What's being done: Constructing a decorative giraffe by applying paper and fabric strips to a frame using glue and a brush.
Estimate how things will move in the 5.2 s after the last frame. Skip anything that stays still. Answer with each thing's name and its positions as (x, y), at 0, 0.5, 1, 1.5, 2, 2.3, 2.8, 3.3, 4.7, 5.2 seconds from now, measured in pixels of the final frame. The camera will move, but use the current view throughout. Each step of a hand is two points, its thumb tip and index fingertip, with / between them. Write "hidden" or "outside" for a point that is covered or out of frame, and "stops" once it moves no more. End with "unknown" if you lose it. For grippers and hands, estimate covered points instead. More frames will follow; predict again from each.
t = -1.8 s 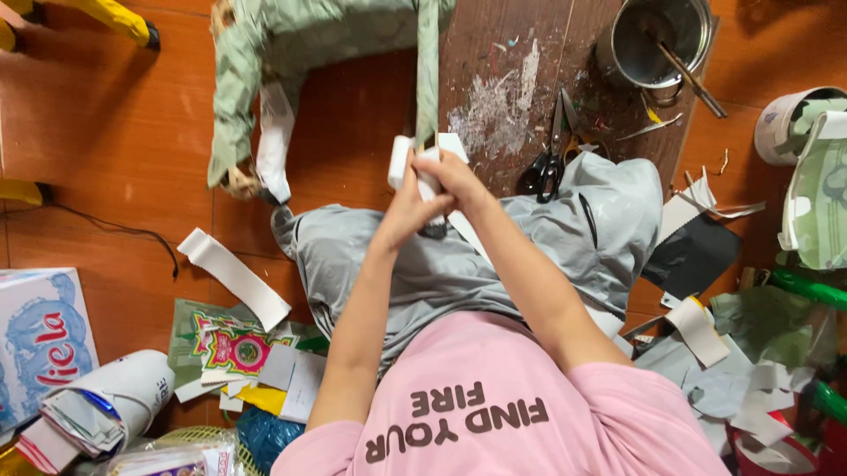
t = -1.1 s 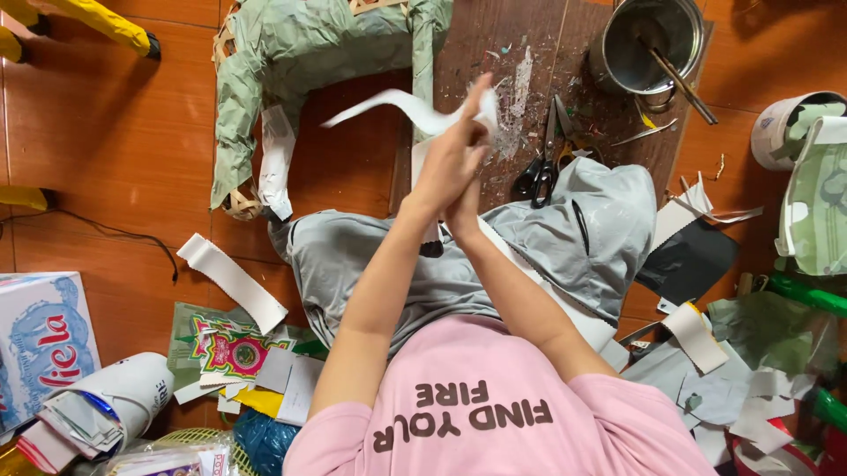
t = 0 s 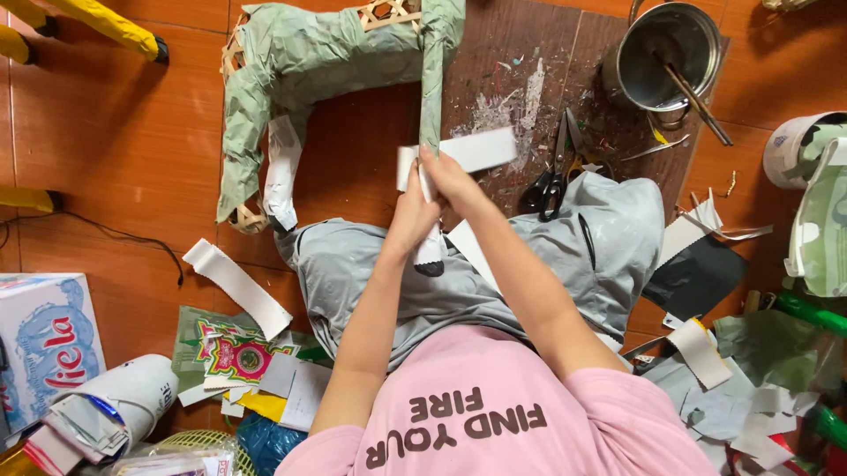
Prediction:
paper-covered bamboo giraffe frame: (347, 53) (344, 47) (349, 47) (348, 49) (346, 44) (338, 48) (337, 53) (338, 57) (327, 84) (323, 81)
white paper strip: (457, 153) (392, 104) (450, 125) (453, 131) (405, 141) (392, 77) (457, 115) (409, 126) (413, 213) (415, 185)
wooden glue brush: (693, 100) (693, 100) (693, 100) (693, 100) (693, 100) (693, 100) (693, 100) (693, 100) (626, 136) (604, 129)
left hand: (436, 194)/(416, 154) (394, 106)/(362, 61) (432, 148)/(408, 126) (447, 159)/(428, 144) (445, 175)/(404, 124) (396, 85)/(351, 38) (443, 129)/(428, 116) (444, 153)/(419, 104) (423, 117)/(421, 91) (409, 108)/(413, 84)
right hand: (423, 149)/(416, 162) (421, 158)/(437, 136) (452, 147)/(447, 146) (459, 150)/(446, 153) (436, 106)/(415, 111) (418, 130)/(444, 107) (455, 124)/(453, 136) (425, 92)/(417, 103) (589, 167)/(603, 154) (582, 152)/(570, 155)

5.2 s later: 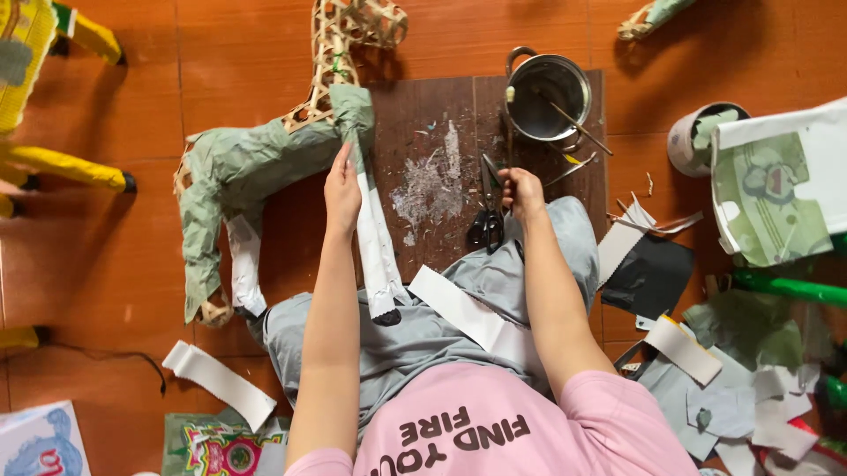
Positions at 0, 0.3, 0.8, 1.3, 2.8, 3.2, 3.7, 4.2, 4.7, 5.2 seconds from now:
paper-covered bamboo giraffe frame: (271, 156) (283, 152) (284, 153) (276, 149) (285, 136) (276, 142) (350, 135) (320, 109) (335, 117) (332, 116)
white paper strip: (371, 225) (375, 217) (370, 211) (364, 212) (378, 205) (358, 201) (484, 124) (451, 119) stops
wooden glue brush: (510, 139) (436, 147) (401, 151) (567, 120) stops
black paper sheet: (648, 276) (648, 276) (648, 276) (648, 276) (648, 276) (648, 276) (648, 276) (648, 276) (648, 276) (643, 258)
left hand: (349, 162)/(348, 143) (346, 167)/(347, 151) (359, 187)/(349, 149) (345, 155)/(351, 142) (306, 245)/(304, 230) (181, 277)/(194, 262) (346, 245)/(335, 222) (288, 245)/(323, 225) (292, 254)/(331, 245) (286, 256)/(325, 248)
right hand: (512, 167)/(502, 172) (466, 174)/(459, 174) (430, 178)/(420, 169) (447, 159)/(440, 165) (365, 133)/(352, 145) (368, 262)/(362, 252) (504, 166)/(512, 135) (634, 257)/(637, 251) (632, 277)/(641, 281) (624, 283)/(641, 292)

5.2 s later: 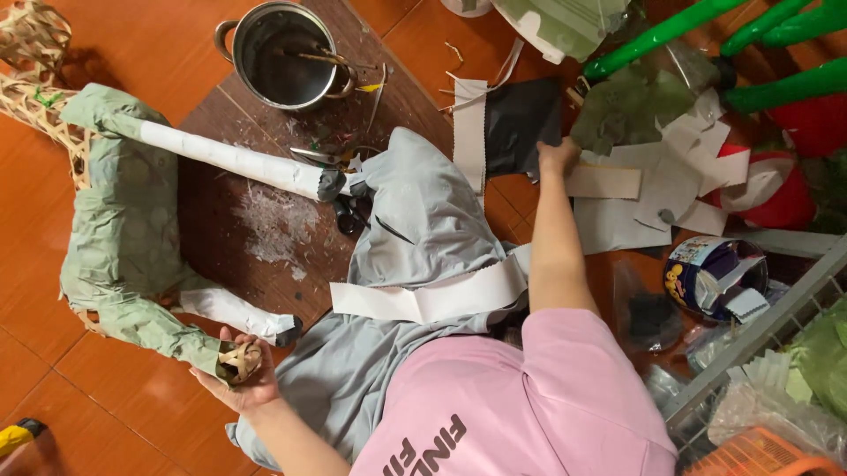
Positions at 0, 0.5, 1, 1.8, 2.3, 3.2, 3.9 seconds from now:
paper-covered bamboo giraffe frame: (126, 205) (119, 196) (112, 175) (115, 184) stops
left hand: (189, 370)/(226, 331) (201, 372)/(225, 332) (232, 351)/(249, 329) (248, 337)/(259, 316) (244, 338)/(257, 317) (243, 333)/(253, 315) (248, 330)/(258, 314)
right hand: (539, 145)/(560, 141) (559, 133)/(562, 132) (551, 121)/(558, 130) (553, 133)/(556, 121) (552, 134)/(553, 123) (546, 134)/(548, 134) (572, 119)/(574, 109)

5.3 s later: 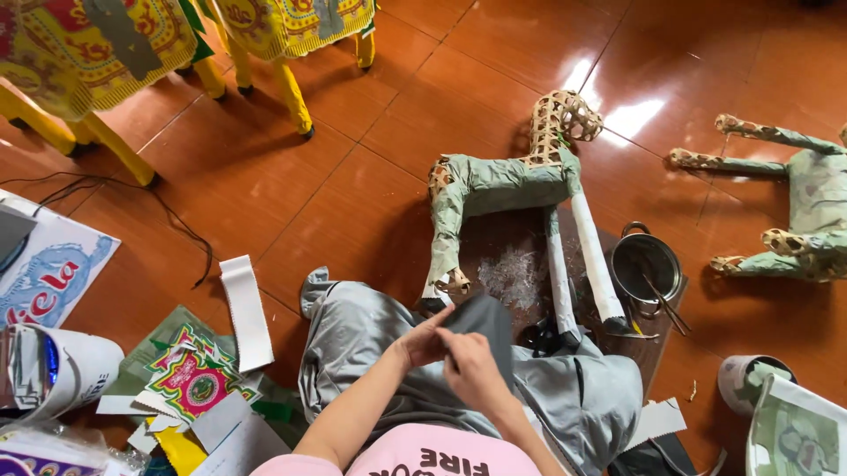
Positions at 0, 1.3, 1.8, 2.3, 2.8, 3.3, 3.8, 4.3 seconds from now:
black paper sheet: (483, 328) (460, 328) (459, 322) (465, 319) (484, 305) (503, 298) (515, 301) (519, 306)
left hand: (452, 305)/(472, 337) (433, 311)/(454, 318) (430, 304)/(452, 307) (444, 304)/(465, 308) (453, 297)/(471, 298) (462, 304)/(466, 301) (477, 325)/(479, 298) (474, 318)/(480, 303)
right hand: (449, 359)/(439, 330) (488, 327)/(485, 326) (491, 323)/(491, 329) (501, 316)/(503, 323) (521, 302)/(522, 310) (537, 306)/(540, 323) (549, 313)/(546, 330) (551, 323)/(545, 338)

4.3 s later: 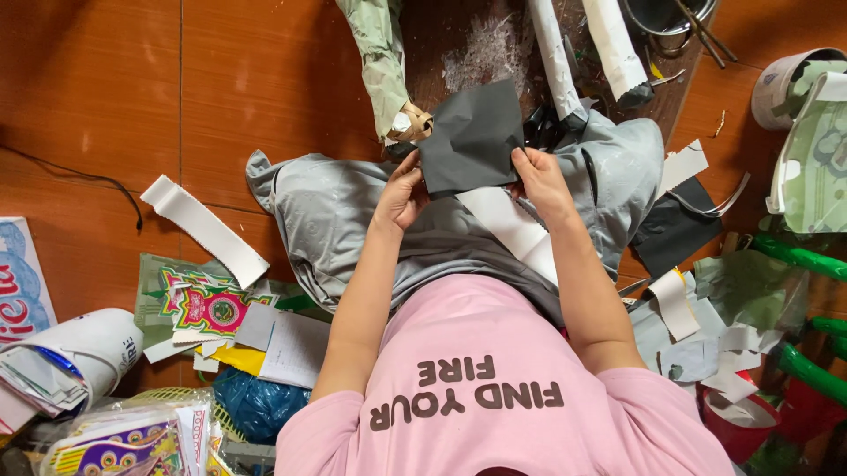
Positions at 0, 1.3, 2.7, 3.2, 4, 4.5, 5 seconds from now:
black paper sheet: (472, 138) (433, 182) (387, 151) (402, 149) (407, 150) (414, 151) (421, 156)
black paper sheet: hidden (641, 294) (642, 312) stops
left hand: (424, 169)/(426, 146) (401, 186)/(411, 178) (363, 158)/(407, 147) (405, 160)/(405, 148) (402, 139)/(386, 121) (405, 130)/(382, 112) (409, 131)/(376, 105)
right hand: (514, 149)/(509, 169) (673, 275)/(706, 277) (428, 174)/(424, 163) (411, 127)/(419, 123) (401, 118)/(421, 122) (401, 118)/(419, 123) (400, 124)/(418, 129)

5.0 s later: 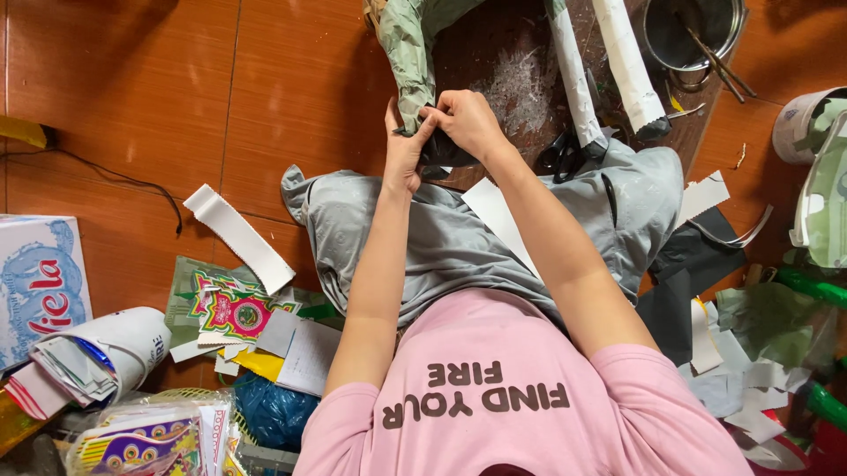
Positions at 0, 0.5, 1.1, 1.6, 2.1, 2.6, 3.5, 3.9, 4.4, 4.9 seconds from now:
paper-covered bamboo giraffe frame: (421, 20) (424, 23) (436, 6) (435, 5) (428, 15) (425, 15) outside outside outside outside
black paper sheet: (443, 145) (455, 143) (455, 152) (443, 146) (441, 155) (438, 155) (430, 171) stops
long white paper strip: (500, 225) (500, 225) (500, 225) (500, 225) (500, 225) (500, 225) (539, 248) (540, 237) (719, 149) (777, 142)
left hand: (432, 120)/(400, 94) (432, 120)/(402, 96) (435, 130)/(411, 101) (436, 129)/(428, 116) (432, 128)/(437, 124) (429, 130)/(433, 115) (433, 152)/(430, 134) (430, 154)/(426, 141) (427, 159)/(426, 137) (434, 156)/(433, 132)
right hand: (424, 112)/(441, 118) (449, 115)/(456, 122) (444, 179)/(436, 167) (457, 130)/(479, 112) (417, 109)/(430, 66) (387, 96)/(414, 29) (507, 192)/(516, 194) (513, 177)/(522, 185) (681, 148)/(683, 143) (681, 3)/outside

